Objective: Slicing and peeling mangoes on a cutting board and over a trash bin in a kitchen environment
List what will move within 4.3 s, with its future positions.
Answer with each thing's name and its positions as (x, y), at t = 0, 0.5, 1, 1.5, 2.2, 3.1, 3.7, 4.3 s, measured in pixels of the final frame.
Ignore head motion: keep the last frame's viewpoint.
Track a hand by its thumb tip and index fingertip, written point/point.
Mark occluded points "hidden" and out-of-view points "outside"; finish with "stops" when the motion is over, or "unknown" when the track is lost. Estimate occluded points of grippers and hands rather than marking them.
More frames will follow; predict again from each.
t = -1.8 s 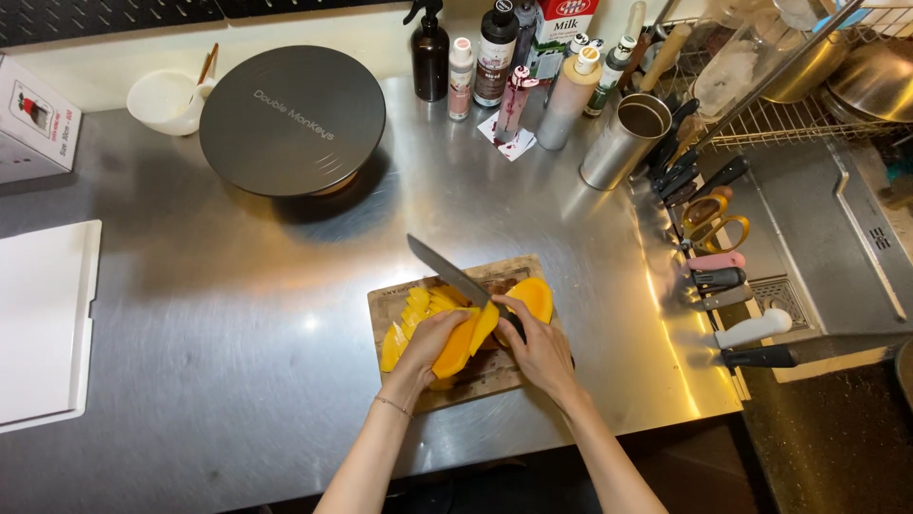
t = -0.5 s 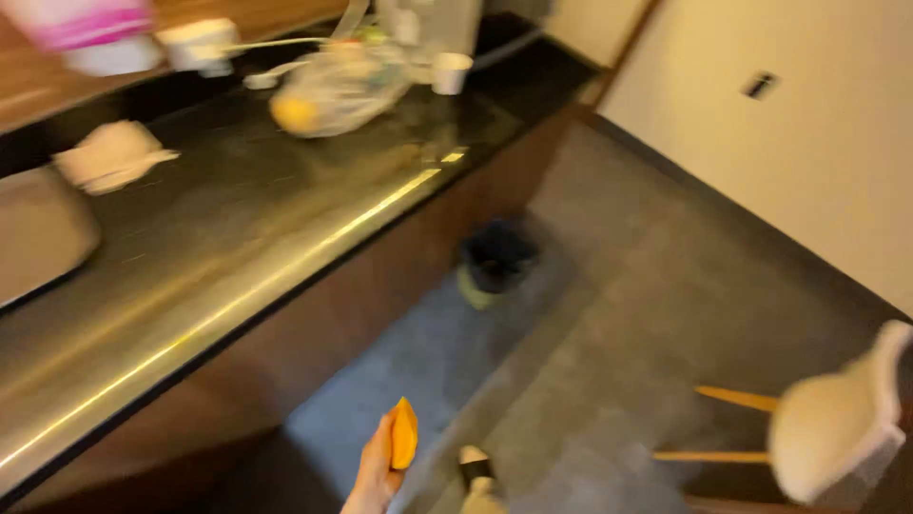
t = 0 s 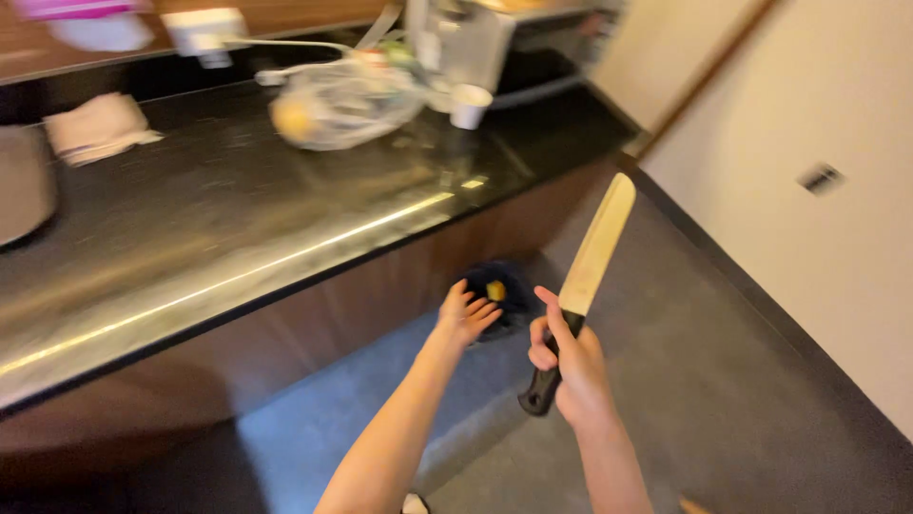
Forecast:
kitchen knife with black handle: (582, 286) outside outside outside (275, 176) (619, 126) (635, 125) (653, 114)
large mango half: outside outside outside outside (333, 158) (613, 130) (637, 133) (644, 152)
left hand: (461, 281)/(469, 293) outside outside outside (317, 134)/(349, 152) (595, 117)/(612, 133) (610, 117)/(633, 134) (629, 130)/(639, 141)
right hand: (549, 305)/(534, 293) (18, 474)/(45, 483) outside (49, 377)/(27, 312) (325, 217)/(331, 163) (650, 146)/(648, 120) (675, 145)/(660, 124) (697, 133)/(671, 115)

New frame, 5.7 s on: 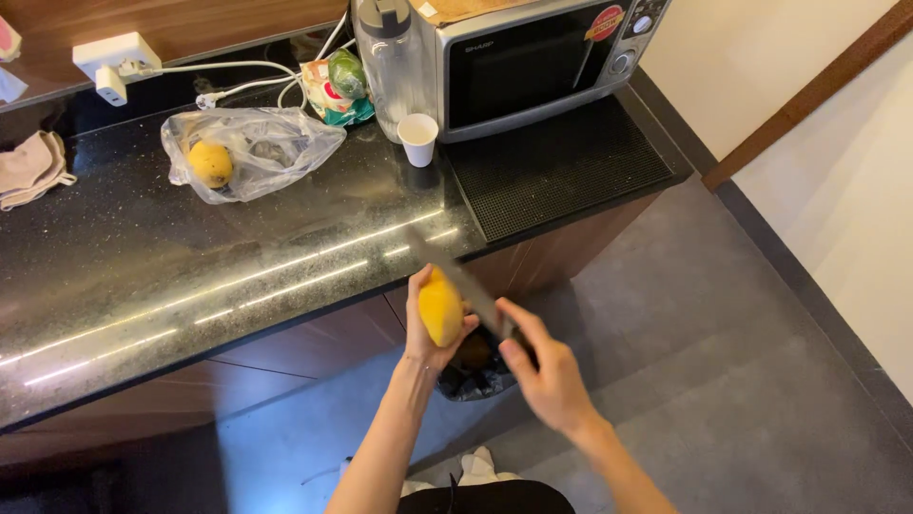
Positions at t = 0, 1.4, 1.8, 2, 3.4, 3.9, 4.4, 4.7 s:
kitchen knife with black handle: (475, 297) (460, 311) (456, 296) (454, 292) (531, 278) (447, 344) (447, 330) (445, 328)
large mango half: (439, 307) (478, 277) (482, 283) (482, 283) (428, 315) (461, 292) (462, 282) (461, 283)
left hand: (426, 267)/(456, 273) (460, 246)/(486, 238) (457, 244)/(504, 224) (455, 243)/(505, 218) (406, 284)/(436, 281) (429, 267)/(458, 265) (441, 250)/(458, 245) (444, 244)/(466, 233)
right hand: (506, 344)/(503, 303) (508, 350)/(507, 298) (514, 338)/(505, 290) (515, 333)/(505, 284) (550, 327)/(538, 290) (492, 373)/(490, 323) (496, 361)/(492, 315) (502, 360)/(490, 313)

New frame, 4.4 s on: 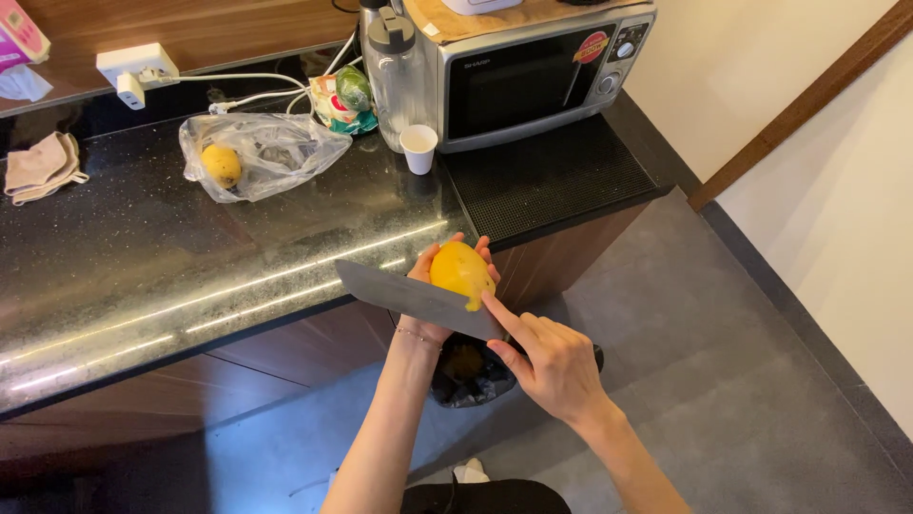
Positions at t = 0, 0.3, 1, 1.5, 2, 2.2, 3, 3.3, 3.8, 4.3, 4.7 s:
kitchen knife with black handle: (448, 310) (445, 308) (448, 284) (464, 258) (478, 245) (500, 236) (441, 317) (445, 306) (437, 308) (436, 299) (437, 285)
large mango half: (461, 273) (460, 272) (467, 278) (473, 290) (472, 313) (465, 313) (455, 279) (456, 274) (447, 276) (448, 288) (449, 288)
left hand: (442, 243)/(458, 238) (446, 236)/(466, 226) (454, 231)/(488, 214) (469, 237)/(509, 228) (487, 260)/(517, 268) (468, 263)/(493, 257) (436, 250)/(453, 249) (440, 247)/(457, 241) (438, 242)/(462, 231) (444, 246)/(475, 237) (447, 242)/(480, 231)
right hand: (493, 339)/(489, 297) (498, 338)/(488, 294) (500, 317)/(487, 272) (511, 293)/(500, 251) (531, 291)/(520, 260) (537, 284)/(529, 259) (485, 348)/(483, 300) (492, 339)/(488, 294) (494, 339)/(486, 289) (499, 334)/(488, 283) (500, 320)/(482, 284)

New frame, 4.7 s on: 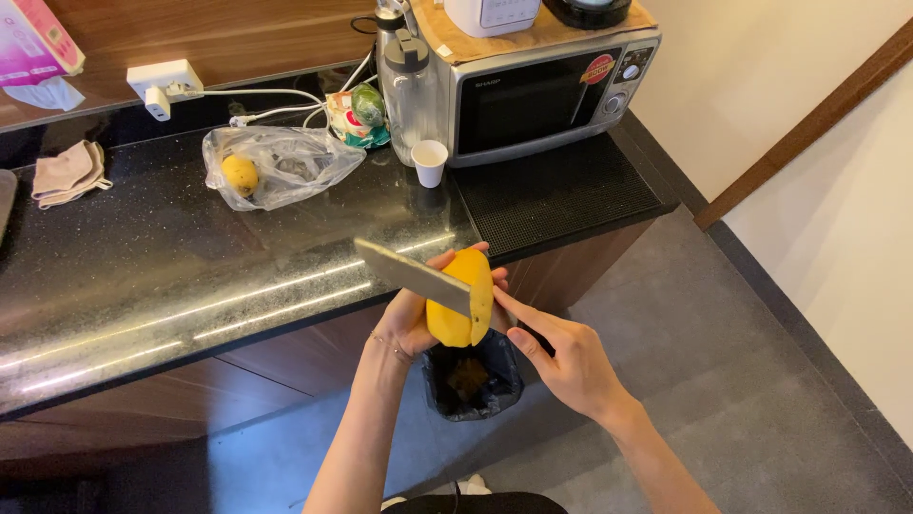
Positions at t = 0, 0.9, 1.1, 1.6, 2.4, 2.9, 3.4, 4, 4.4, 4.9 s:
kitchen knife with black handle: (449, 294) (454, 287) (462, 277) (480, 263) (509, 291) (241, 274) outside outside outside outside
large mango half: (459, 298) (476, 295) (479, 296) (483, 310) (404, 321) (117, 373) outside outside outside outside
left hand: (459, 253)/(491, 243) (471, 252)/(491, 243) (477, 254)/(491, 240) (493, 255)/(508, 252) (402, 283)/(429, 290) (61, 364)/(92, 357) outside outside outside outside
right hand: (509, 330)/(492, 294) (520, 333)/(519, 272) (527, 325)/(520, 276) (535, 308)/(523, 274) (537, 323)/(523, 319) (274, 319)/(273, 294) outside outside outside outside

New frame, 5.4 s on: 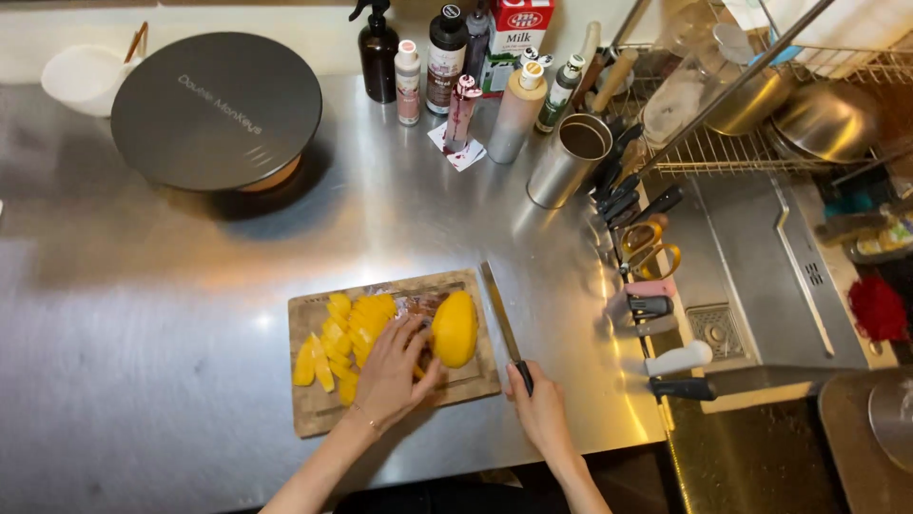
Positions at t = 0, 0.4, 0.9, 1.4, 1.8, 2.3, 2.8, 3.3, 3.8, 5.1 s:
kitchen knife with black handle: (505, 328) (492, 323) (482, 324) (472, 316) (476, 322) (472, 318) (476, 331) (470, 327) (474, 338) (463, 338)
left hand: (441, 358)/(433, 328) (464, 332)/(450, 303) (461, 328)/(450, 300) (462, 330)/(451, 301) (459, 332)/(447, 305) (461, 332)/(448, 305) (459, 337)/(445, 309) (460, 340)/(443, 312) (456, 342)/(440, 316) (453, 349)/(438, 323)
right hand: (511, 366)/(510, 387) (508, 356)/(523, 362) (507, 360)/(525, 370) (497, 349)/(511, 352) (507, 362)/(526, 368) (498, 355)/(516, 359) (506, 373)/(525, 378) (497, 363)/(511, 366) (500, 381)/(518, 384) (489, 376)/(503, 377)

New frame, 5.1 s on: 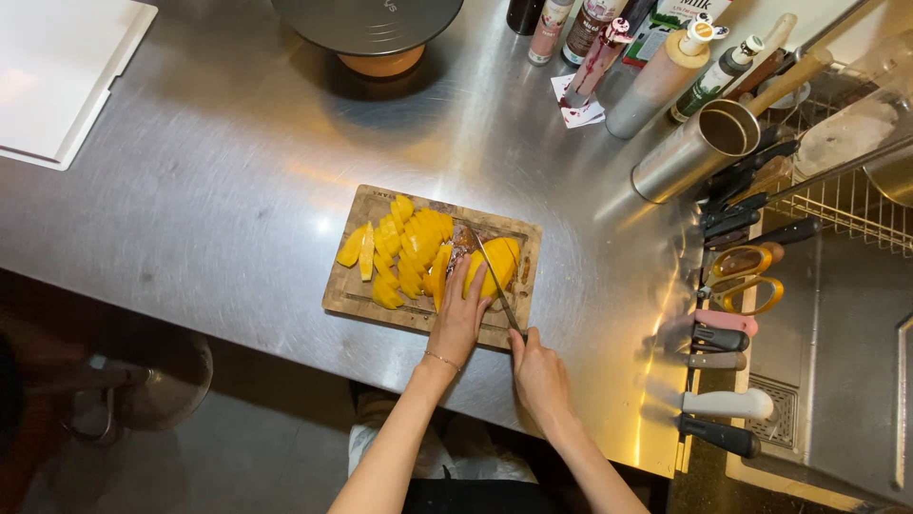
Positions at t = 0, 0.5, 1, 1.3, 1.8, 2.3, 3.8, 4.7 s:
kitchen knife with black handle: (501, 293) (501, 306) (501, 303) (496, 311) (497, 311) (498, 307) (489, 329) (541, 313)
left hand: (487, 298)/(483, 266) (484, 302)/(482, 270) (480, 305)/(479, 273) (474, 306)/(475, 277) (462, 307)/(477, 277) (476, 308)/(472, 282) (448, 313)/(469, 286) (507, 295)/(509, 251)
right hand: (511, 338)/(524, 347) (511, 362)/(531, 374) (508, 346)/(523, 357) (508, 362)/(524, 372) (505, 367)/(524, 376) (510, 361)/(523, 374) (497, 373)/(515, 384) (528, 338)/(533, 347)

